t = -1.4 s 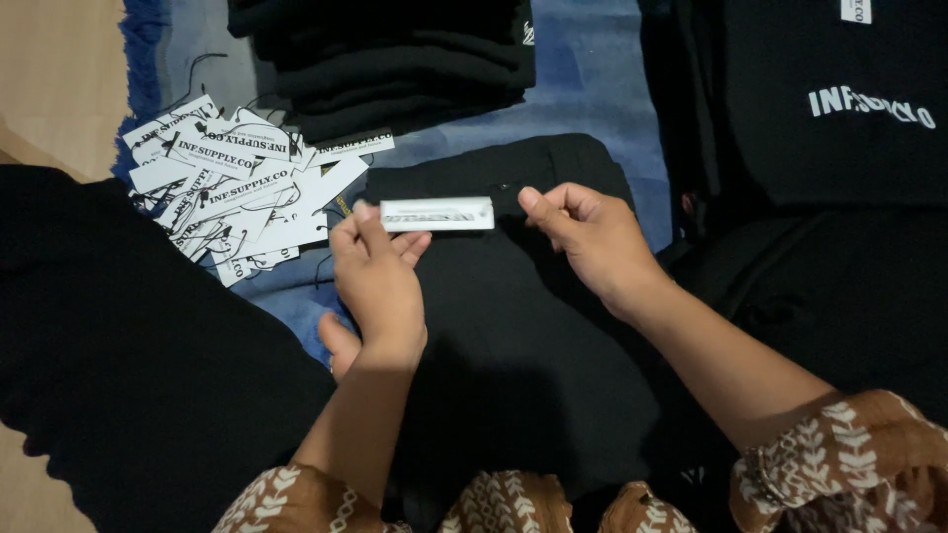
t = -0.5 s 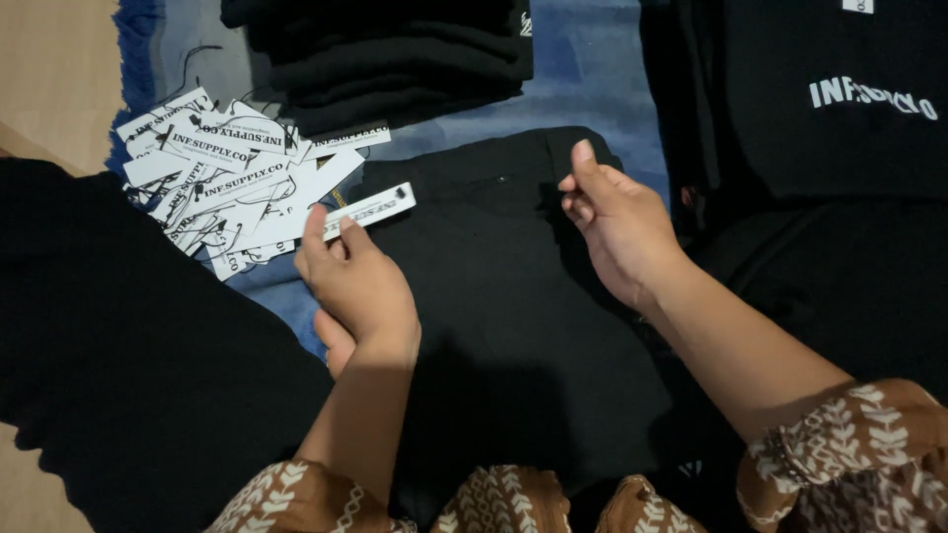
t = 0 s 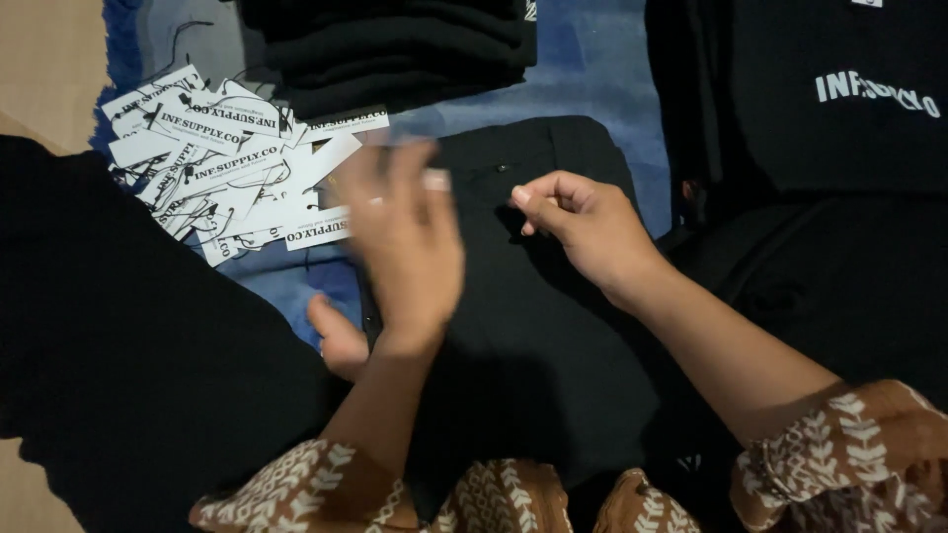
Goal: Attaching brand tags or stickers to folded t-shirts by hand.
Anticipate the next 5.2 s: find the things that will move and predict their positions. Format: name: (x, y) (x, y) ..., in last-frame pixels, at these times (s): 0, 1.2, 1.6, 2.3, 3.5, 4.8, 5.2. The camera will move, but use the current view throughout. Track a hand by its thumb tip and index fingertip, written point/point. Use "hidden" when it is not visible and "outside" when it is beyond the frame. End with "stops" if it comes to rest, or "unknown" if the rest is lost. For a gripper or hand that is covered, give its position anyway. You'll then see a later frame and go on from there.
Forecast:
white brand hang tag with black string: (403, 190) (346, 201) stops
left hand: (438, 181)/(431, 144) (488, 165)/(478, 176) (500, 156)/(494, 165) (497, 150)/(489, 152) (501, 163)/(500, 160) (508, 163)/(505, 170) (505, 167)/(500, 169)
right hand: (522, 196)/(515, 213) (520, 185)/(510, 156) (517, 157)/(516, 142) (516, 150)/(521, 149) (521, 168)/(527, 169) stops

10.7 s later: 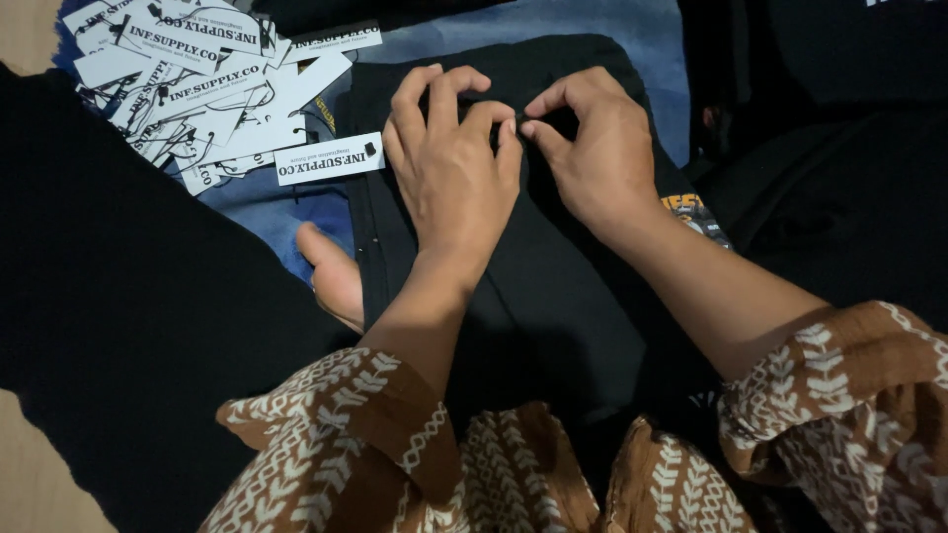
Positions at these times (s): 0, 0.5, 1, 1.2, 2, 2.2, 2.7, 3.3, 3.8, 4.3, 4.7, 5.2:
white brand hang tag with black string: (329, 158) (329, 158) (336, 152) (374, 127) (400, 131) (472, 156) (487, 187) (485, 184) (488, 161) (499, 133) (509, 126) (523, 109)
left hand: (505, 126)/(504, 131) (502, 126)/(498, 125) (506, 131)/(500, 127) (502, 130)/(499, 130) (484, 126)/(447, 62) (507, 140)/(476, 68) (484, 138)/(466, 93) (492, 182)/(488, 133) (488, 134)/(474, 103) (462, 145)/(468, 90) (508, 192)/(517, 109) (536, 168)/(510, 83)
right hand: (535, 129)/(540, 121) (529, 121)/(528, 121) (580, 82)/(579, 84) (654, 54)/(649, 54) (519, 136)/(516, 128) (517, 146)/(497, 107) (519, 138)/(519, 89) (556, 118)/(561, 108) (560, 116)/(562, 110) (650, 78)/(642, 70) (636, 84)/(627, 69) (571, 115)/(563, 74)

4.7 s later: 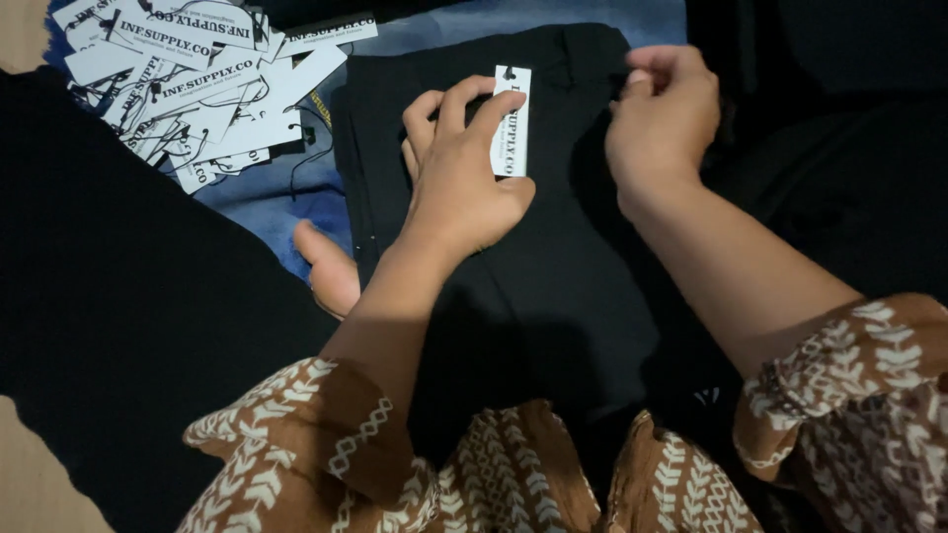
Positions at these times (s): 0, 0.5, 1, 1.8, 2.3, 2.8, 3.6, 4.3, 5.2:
white brand hang tag with black string: (510, 121) (526, 104) (525, 102) (485, 80) (480, 83) stops
left hand: (510, 188)/(519, 103) (539, 164)/(512, 76) (547, 149)/(500, 87) (483, 97)/(498, 83) (479, 100)/(491, 89) (475, 99)/(492, 92) (477, 97)/(492, 85) (471, 99)/(500, 100) (473, 95)/(494, 80)
right hand: (644, 75)/(634, 59) (576, 108)/(567, 66) (577, 98)/(571, 96) (544, 131)/(519, 109) (480, 157)/(523, 129) (484, 148)/(515, 112) (488, 140)/(521, 128) (484, 135)/(501, 146) (488, 139)/(498, 132)

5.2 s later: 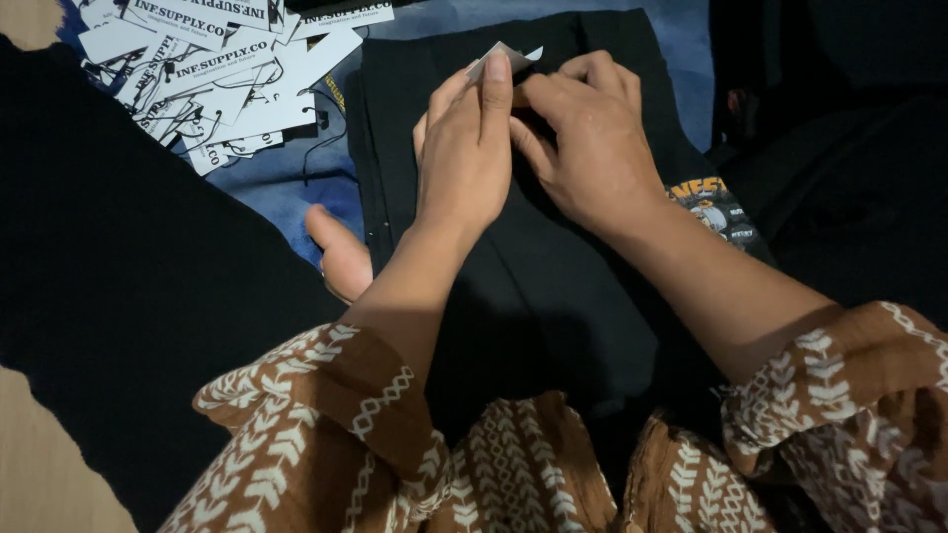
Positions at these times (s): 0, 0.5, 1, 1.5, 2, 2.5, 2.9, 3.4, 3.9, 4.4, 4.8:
left hand: (500, 79)/(518, 66) (499, 85)/(517, 72) (496, 83)/(525, 100) (500, 85)/(516, 69) (501, 87)/(517, 75) (500, 85)/(511, 71) (501, 85)/(514, 71) (503, 85)/(516, 69) (505, 87)/(518, 72) (504, 90)/(520, 87) (502, 90)/(518, 77)
right hand: (509, 125)/(521, 120) (510, 145)/(507, 91) (548, 130)/(521, 116) (520, 134)/(536, 101) (522, 130)/(525, 101) (516, 140)/(552, 113) (520, 130)/(542, 122) (518, 122)/(535, 127) (514, 122)/(554, 126) (517, 127)/(534, 96) (520, 126)/(536, 98)

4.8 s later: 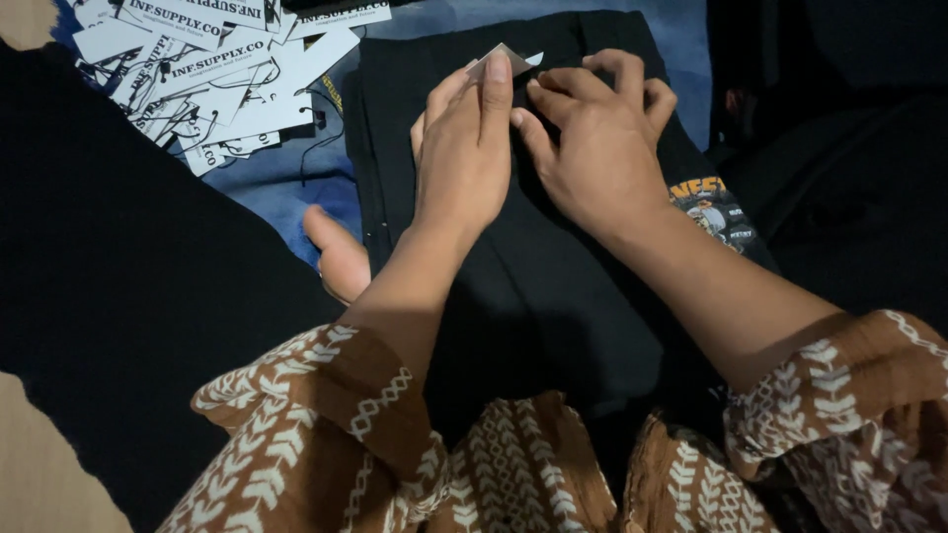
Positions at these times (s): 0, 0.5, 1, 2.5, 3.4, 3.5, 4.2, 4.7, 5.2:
right hand: (519, 118)/(535, 90) (514, 136)/(541, 119) (518, 123)/(538, 117) (551, 104)/(544, 89) (512, 136)/(527, 69) (512, 130)/(526, 78) (530, 123)/(530, 81) (518, 132)/(553, 74) (543, 125)/(537, 119)

